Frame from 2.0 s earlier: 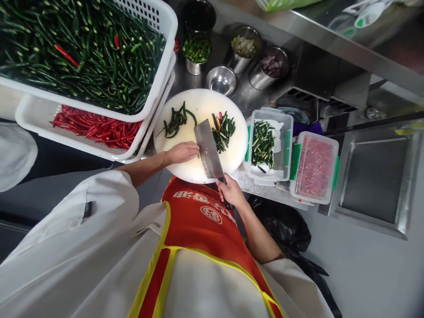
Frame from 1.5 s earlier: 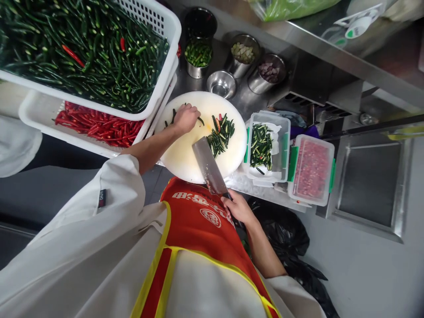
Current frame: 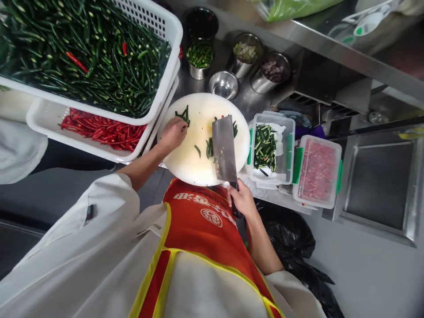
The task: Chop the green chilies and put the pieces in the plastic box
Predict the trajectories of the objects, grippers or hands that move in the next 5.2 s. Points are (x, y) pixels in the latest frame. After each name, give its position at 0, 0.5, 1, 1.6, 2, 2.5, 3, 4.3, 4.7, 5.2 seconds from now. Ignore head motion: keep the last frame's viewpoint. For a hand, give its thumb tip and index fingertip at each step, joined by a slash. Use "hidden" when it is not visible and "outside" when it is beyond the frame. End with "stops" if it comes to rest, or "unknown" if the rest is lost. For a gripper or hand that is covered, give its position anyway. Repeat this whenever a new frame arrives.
steel cleaver with black handle: (225, 155) (220, 163) (215, 166) (218, 175) (209, 156) (212, 170) (215, 166) (214, 166) (213, 164) (208, 155)
left hand: (186, 129)/(189, 129) (192, 123)/(192, 125) (200, 163)/(203, 162) (200, 159)/(202, 160) (200, 159)/(200, 160) (189, 128)/(189, 128) (198, 157)/(199, 158) (192, 131)/(195, 133) (197, 156)/(199, 158) (196, 157)/(198, 158)
right hand: (227, 186)/(230, 190) (225, 191)/(228, 194) (224, 195)/(224, 195) (229, 203)/(228, 204) (213, 183)/(217, 185) (223, 199)/(223, 199) (224, 195)/(223, 195) (223, 195)/(225, 197) (224, 195)/(225, 196) (213, 182)/(217, 183)

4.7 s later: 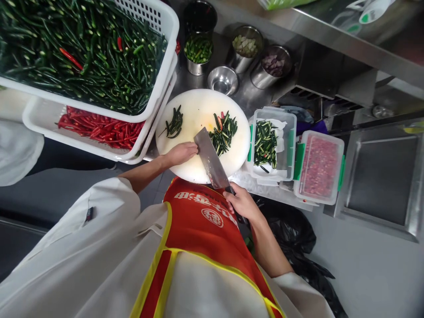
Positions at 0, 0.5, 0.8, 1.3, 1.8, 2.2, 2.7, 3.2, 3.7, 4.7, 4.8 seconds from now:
steel cleaver with black handle: (213, 162) (207, 152) (208, 165) (215, 162) (209, 168) (198, 153) (203, 171) (211, 162) (212, 165) (207, 169) (212, 166)
green chili: hidden hidden (171, 130) (186, 152) (192, 156) (191, 156) (201, 149) hidden hidden hidden hidden
left hand: (196, 154)/(198, 156) (195, 154)/(197, 156) (178, 137)/(179, 137) (183, 155)/(186, 156) (190, 157)/(191, 157) (190, 157)/(191, 158) (179, 130)/(177, 130) (195, 156)/(198, 156) (195, 156)/(197, 158) (178, 132)/(180, 134) (179, 137)/(181, 138)
right hand: (224, 192)/(225, 194) (213, 179)/(216, 181) (222, 193)/(223, 195) (225, 191)/(226, 192) (224, 195)/(222, 195) (208, 182)/(209, 182) (220, 197)/(218, 196) (222, 192)/(223, 193) (227, 194)/(229, 196) (222, 197)/(223, 198) (222, 194)/(225, 195)

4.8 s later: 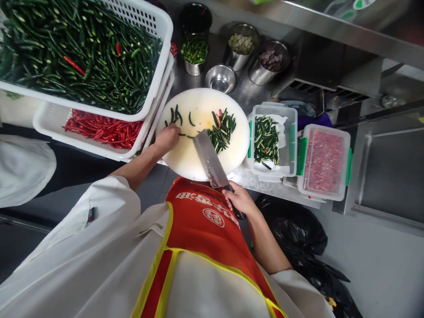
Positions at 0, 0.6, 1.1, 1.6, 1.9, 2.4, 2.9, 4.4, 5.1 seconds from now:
steel cleaver with black handle: (211, 163) (212, 167) (207, 161) (206, 173) (207, 160) (210, 163) (208, 165) (208, 163) (200, 152)
green chili: (191, 119) (191, 119) (191, 119) (191, 121) (186, 117) (193, 150) (191, 154) hidden hidden
left hand: (178, 136)/(181, 137) (193, 157)/(194, 158) (193, 157)/(194, 158) (190, 123)/(195, 124) (189, 122)/(190, 119) (192, 154)/(194, 155) stops
right hand: (222, 191)/(225, 192) (228, 196)/(227, 195) (222, 187)/(222, 187) (225, 198)/(225, 198) (215, 186)/(219, 188) (222, 190)/(222, 190) (224, 192)/(225, 194) (223, 191)/(222, 190) (211, 177)/(215, 178)

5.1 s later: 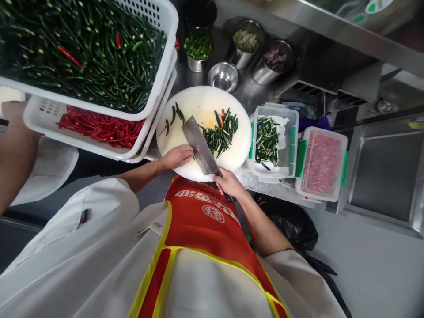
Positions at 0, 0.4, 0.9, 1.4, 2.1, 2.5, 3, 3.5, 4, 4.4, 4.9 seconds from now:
steel cleaver with black handle: (202, 152) (204, 168) (207, 164) (208, 171) (205, 172) (215, 165) (211, 170) (212, 157) (217, 165) (212, 168) (206, 154)
green chili: hidden (181, 119) (181, 119) (181, 119) (181, 119) (181, 119) (181, 119) (181, 119) (188, 142) (193, 159) (192, 156)
left hand: (192, 155)/(192, 156) (171, 136)/(174, 136) (190, 161)/(193, 162) (191, 163)/(193, 163) (182, 118)/(185, 118) (194, 153)/(198, 153) (194, 159)/(195, 159) (191, 143)/(193, 144) unknown
right hand: (213, 177)/(217, 178) (220, 195)/(221, 194) (220, 191)/(221, 192) (222, 196)/(219, 195) (222, 199)/(220, 198) (224, 193)/(225, 194) (227, 199)/(225, 199) (216, 183)/(220, 185) (224, 194)/(226, 196) (225, 198)/(226, 200) (211, 181)/(215, 183)

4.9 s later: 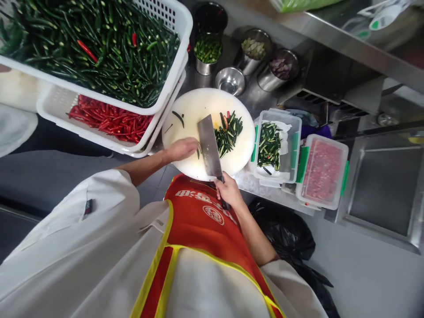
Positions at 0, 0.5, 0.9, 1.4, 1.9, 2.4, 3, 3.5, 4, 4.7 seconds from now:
steel cleaver with black handle: (211, 153) (219, 163) (212, 166) (206, 160) (254, 142) (232, 161) (232, 169) (294, 164) (301, 155) (273, 160)
large bunch of sliced green chilies: (227, 136) (227, 136) (227, 136) (227, 136) (229, 136) (239, 133) (246, 132) (315, 134) (293, 131) (279, 143)
small bunch of sliced green chilies: hidden hidden hidden hidden hidden hidden (235, 119) (235, 119) (235, 119) (226, 119)
green chili: (179, 118) (195, 149) (198, 159) (197, 155) hidden hidden hidden hidden hidden hidden
left hand: (195, 147)/(199, 147) (191, 146)/(194, 149) (195, 155)/(196, 158) (195, 157)/(197, 158) (206, 139)/(207, 142) (230, 140)/(224, 128) (231, 139)/(228, 128) (290, 135)/(291, 126) (281, 138)/(281, 133) (223, 114)/(215, 108)
right hand: (215, 179)/(218, 182) (228, 190)/(228, 192) (225, 194)/(223, 192) (217, 187)/(217, 187) (247, 170)/(251, 172) (231, 182)/(233, 184) (235, 187)/(236, 188) (295, 181)/(293, 182) (305, 172)/(301, 176) (277, 184)/(277, 187)

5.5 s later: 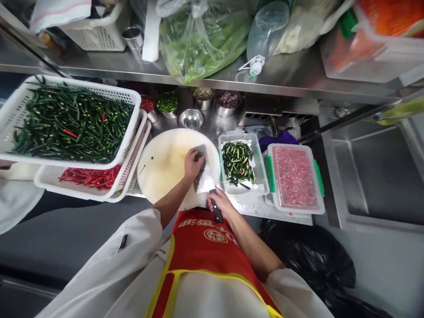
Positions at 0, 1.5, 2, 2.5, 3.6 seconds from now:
steel cleaver with black handle: (204, 174) (268, 166) (265, 179) (284, 176) (234, 174)
small bunch of sliced green chilies: (199, 161) (237, 157) hidden hidden hidden
left hand: (203, 157)/(200, 151) (213, 150)/(212, 152) (180, 198)/(179, 197) (214, 179)/(215, 178) (121, 132)/(112, 122)
right hand: (207, 195)/(210, 193) (270, 188)/(273, 189) (272, 204)/(276, 206) (286, 204)/(289, 204) (235, 199)/(241, 199)

